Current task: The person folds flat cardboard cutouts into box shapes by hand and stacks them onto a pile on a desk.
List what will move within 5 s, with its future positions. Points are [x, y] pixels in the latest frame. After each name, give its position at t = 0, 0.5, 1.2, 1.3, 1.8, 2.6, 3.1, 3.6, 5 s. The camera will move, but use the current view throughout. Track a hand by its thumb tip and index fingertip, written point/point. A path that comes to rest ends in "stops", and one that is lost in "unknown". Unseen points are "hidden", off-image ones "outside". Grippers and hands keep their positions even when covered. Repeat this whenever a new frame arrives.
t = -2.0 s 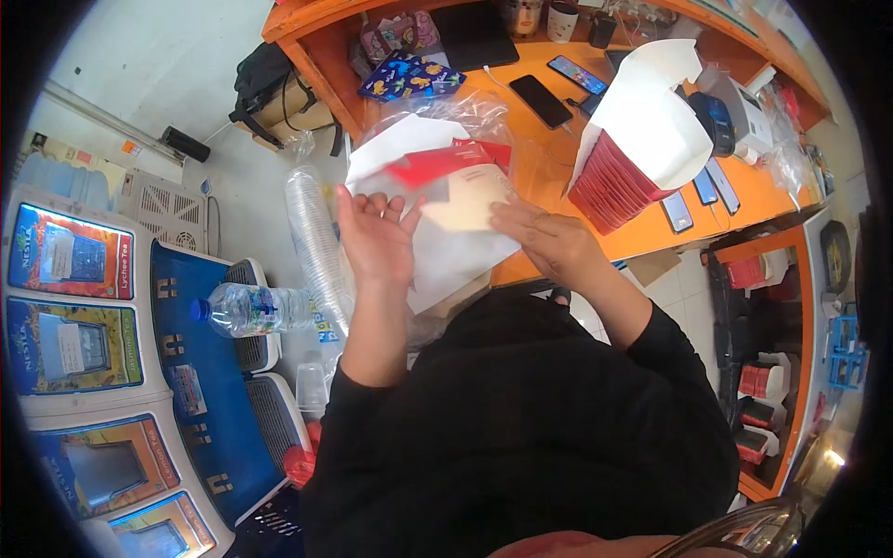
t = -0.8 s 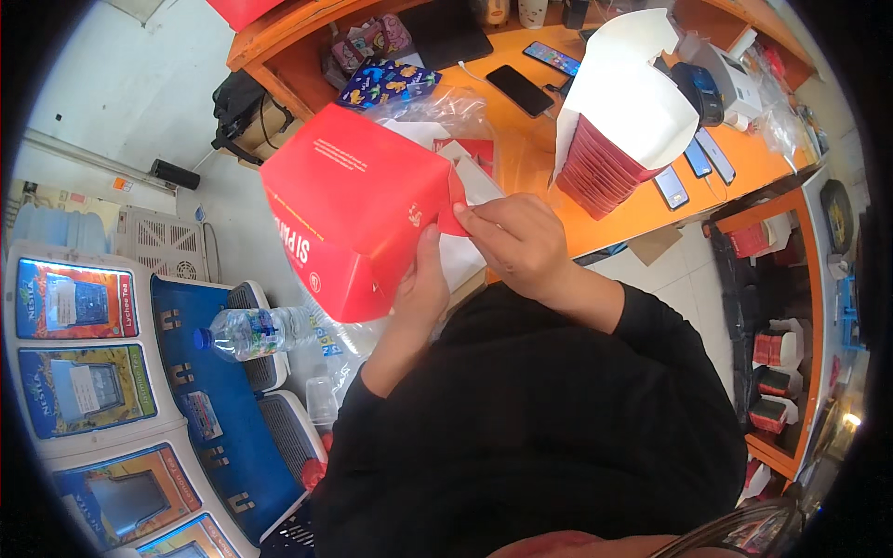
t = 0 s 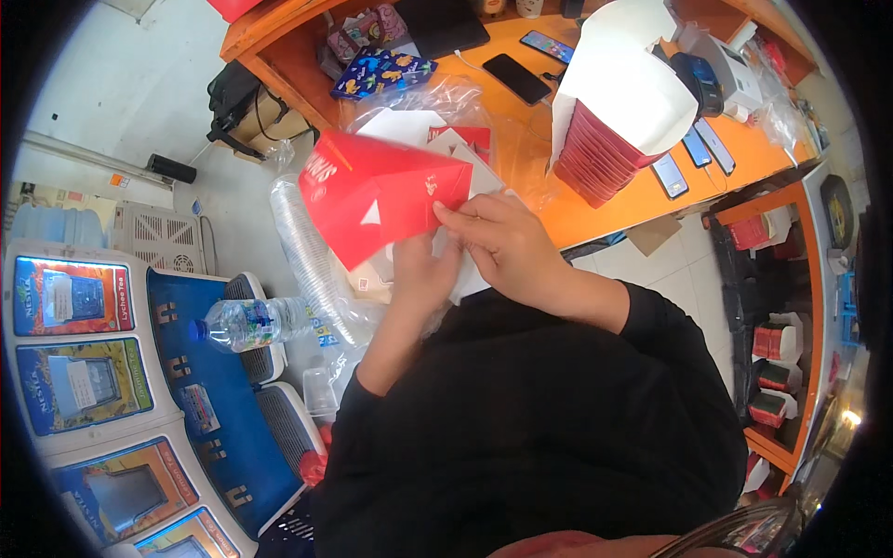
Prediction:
red and white cardboard food box: [388, 198] [421, 214] [419, 228] [419, 229] [418, 229] [472, 170] [732, 69] [645, 67] [629, 82]
left hand: [446, 218]/[451, 210] [423, 241]/[426, 213] [428, 241]/[424, 198] [427, 242]/[422, 198] [442, 245]/[442, 200] [473, 233]/[386, 230] [617, 185]/[625, 151] [615, 167]/[620, 155] [463, 180]/[442, 187]
right hand: [459, 242]/[440, 218] [484, 214]/[485, 202] [465, 229]/[463, 218] [466, 223]/[467, 212] [469, 258]/[470, 249] [547, 203]/[517, 188] [741, 94]/[732, 76] [614, 124]/[619, 119] [552, 239]/[546, 226]

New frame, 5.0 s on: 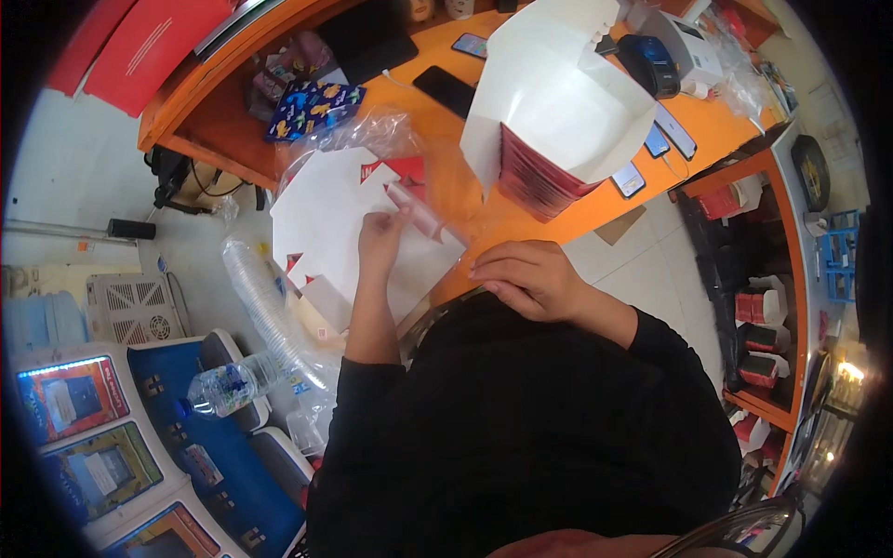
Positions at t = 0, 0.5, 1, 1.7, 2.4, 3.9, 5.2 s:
red and white cardboard food box: [356, 230] [336, 240] [321, 260] [369, 253] [367, 246] [263, 289] [344, 286]
left hand: [404, 213]/[387, 219] [335, 253]/[342, 237] [352, 285]/[369, 269] [409, 303]/[393, 275] [378, 269]/[387, 265] [305, 274]/[286, 252] [359, 303]/[355, 269]
right hand: [486, 288]/[478, 277] [423, 302]/[382, 268] [388, 285]/[361, 243] [396, 267]/[393, 263] [395, 262]/[394, 259] [377, 263]/[374, 241] [382, 277]/[380, 265]

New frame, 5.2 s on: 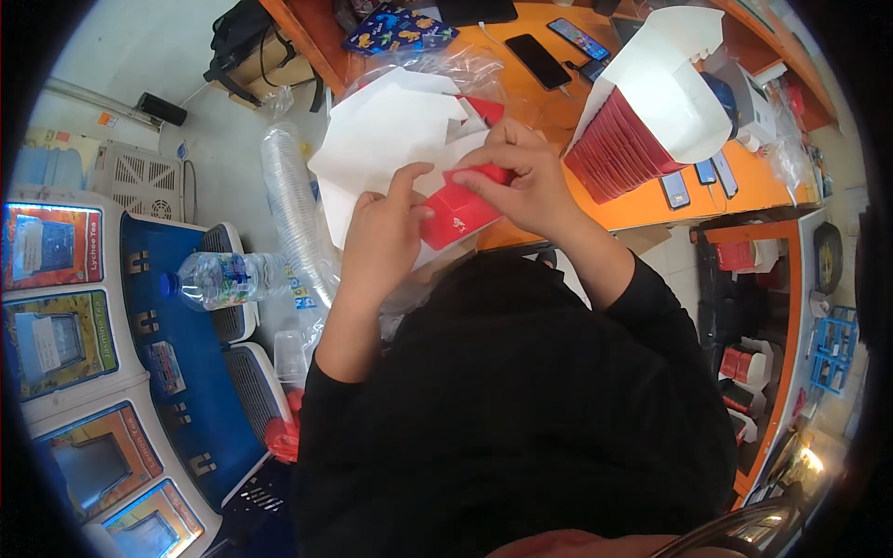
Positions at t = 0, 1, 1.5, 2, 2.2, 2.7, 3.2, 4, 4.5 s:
red and white cardboard food box: [419, 181] [435, 179] [493, 158] [750, 94] [687, 46] [678, 77] [683, 80] [670, 94] [670, 94]
red and white cardboard food box: [412, 143] [412, 143] [412, 143] [412, 143] [412, 143] [412, 143] [412, 143] [419, 151] [441, 152]
left hand: [419, 212]/[428, 173] [487, 236]/[409, 172] [453, 221]/[367, 186] [639, 174]/[652, 151] [648, 168]/[655, 149] [635, 163]/[645, 158] [653, 160]/[651, 150] [473, 155]/[456, 157] [433, 166]/[443, 152]
right hand: [464, 184]/[466, 171] [455, 178]/[427, 181] [598, 199]/[560, 164] [764, 111]/[759, 89] [671, 100]/[673, 89] [659, 132]/[660, 128] [615, 120]/[629, 131] [592, 231]/[589, 217] [506, 245]/[497, 197]

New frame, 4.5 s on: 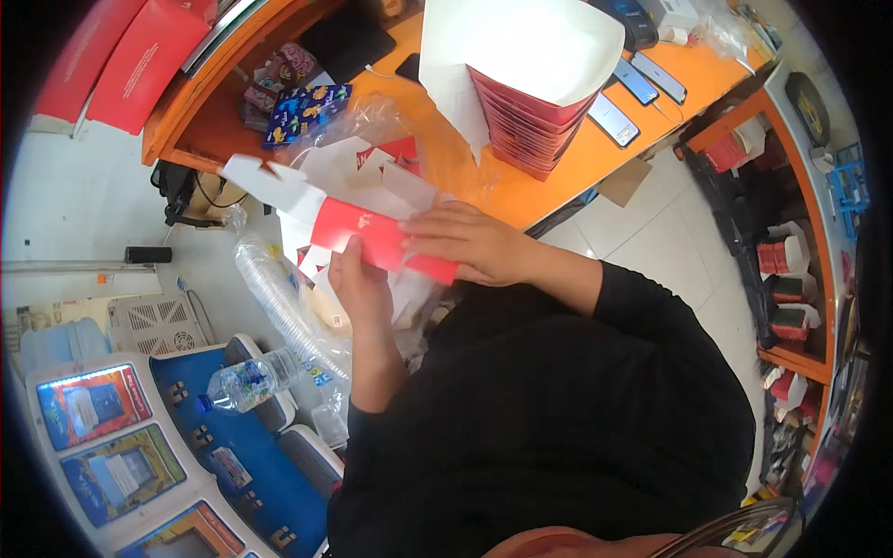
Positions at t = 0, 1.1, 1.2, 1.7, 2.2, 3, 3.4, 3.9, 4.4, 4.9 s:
red and white cardboard food box: [349, 226] [580, 308] [592, 318] [615, 318] [563, 293] [586, 297] [586, 332] [596, 288] [636, 295] [632, 295]
left hand: [354, 237]/[359, 220] [585, 353]/[576, 338] [594, 347]/[584, 327] [620, 335]/[612, 313] [621, 309]/[607, 305] [593, 312]/[571, 280] [606, 296]/[588, 276] [601, 285]/[588, 267] [613, 308]/[608, 290] [624, 306]/[626, 269]
right hand: [442, 276]/[408, 243] [596, 290]/[573, 270] [602, 302]/[585, 285] [628, 300]/[627, 298] [622, 297]/[598, 246] [662, 249]/[667, 230] [661, 278]/[668, 279] [679, 268]/[673, 261] [654, 265]/[648, 254] [648, 294]/[648, 287]

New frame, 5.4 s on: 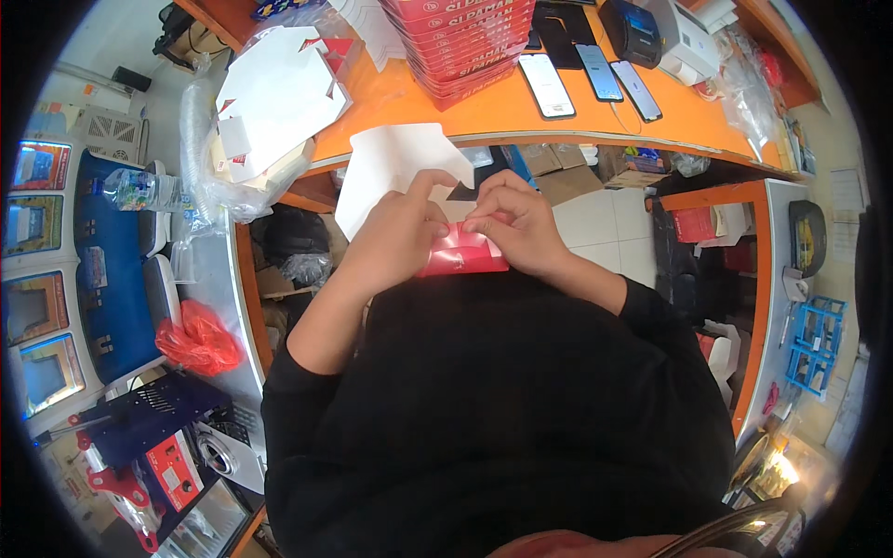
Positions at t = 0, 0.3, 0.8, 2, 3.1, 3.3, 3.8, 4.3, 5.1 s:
red and white cardboard food box: [430, 209] [430, 210] [435, 208] [448, 223] [492, 178] [489, 139] outside outside outside
left hand: [436, 229]/[448, 188] [437, 235]/[451, 193] [447, 230]/[457, 189] [454, 235]/[465, 186] [512, 263]/[438, 134] [501, 227]/[453, 147] [462, 123]/[393, 47] [428, 35]/[419, 8] [428, 33]/[423, 21]
right hand: [469, 230]/[472, 224] [466, 242]/[469, 238] [479, 223]/[482, 219] [482, 228]/[490, 225] [502, 169]/[469, 175] [491, 184]/[469, 172] [604, 110]/[590, 79] outside outside

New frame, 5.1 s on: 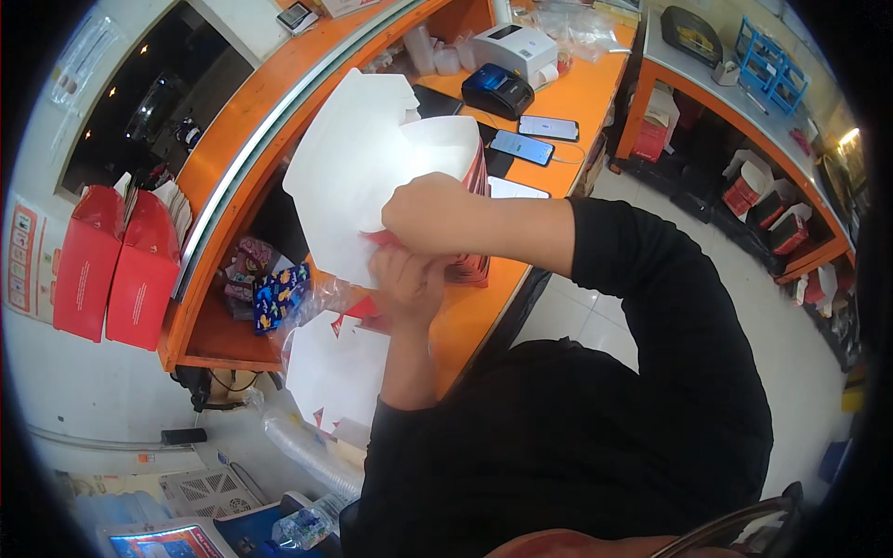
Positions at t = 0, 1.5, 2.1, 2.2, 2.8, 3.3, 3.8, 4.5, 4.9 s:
red and white cardboard food box: [391, 174] [374, 227] stops
red and white cardboard food box: [335, 374] [361, 373] [353, 377] [328, 385] [392, 367] [384, 366] [347, 345] [314, 424] [330, 410]
left hand: [444, 256]/[436, 252] [375, 350]/[379, 354] [340, 403]/[349, 391] [352, 405]/[365, 392] [396, 407]/[398, 398] [403, 405]/[407, 405] [319, 430]/[320, 407] [313, 425]/[300, 414] [351, 408]/[340, 396]
right hand: [415, 237]/[417, 228] [422, 373]/[407, 359] [383, 395]/[339, 390] [379, 398]/[338, 385] [383, 370]/[367, 368] [407, 401]/[400, 397] [385, 381]/[370, 336] [354, 388]/[348, 385] [362, 406]/[356, 406]

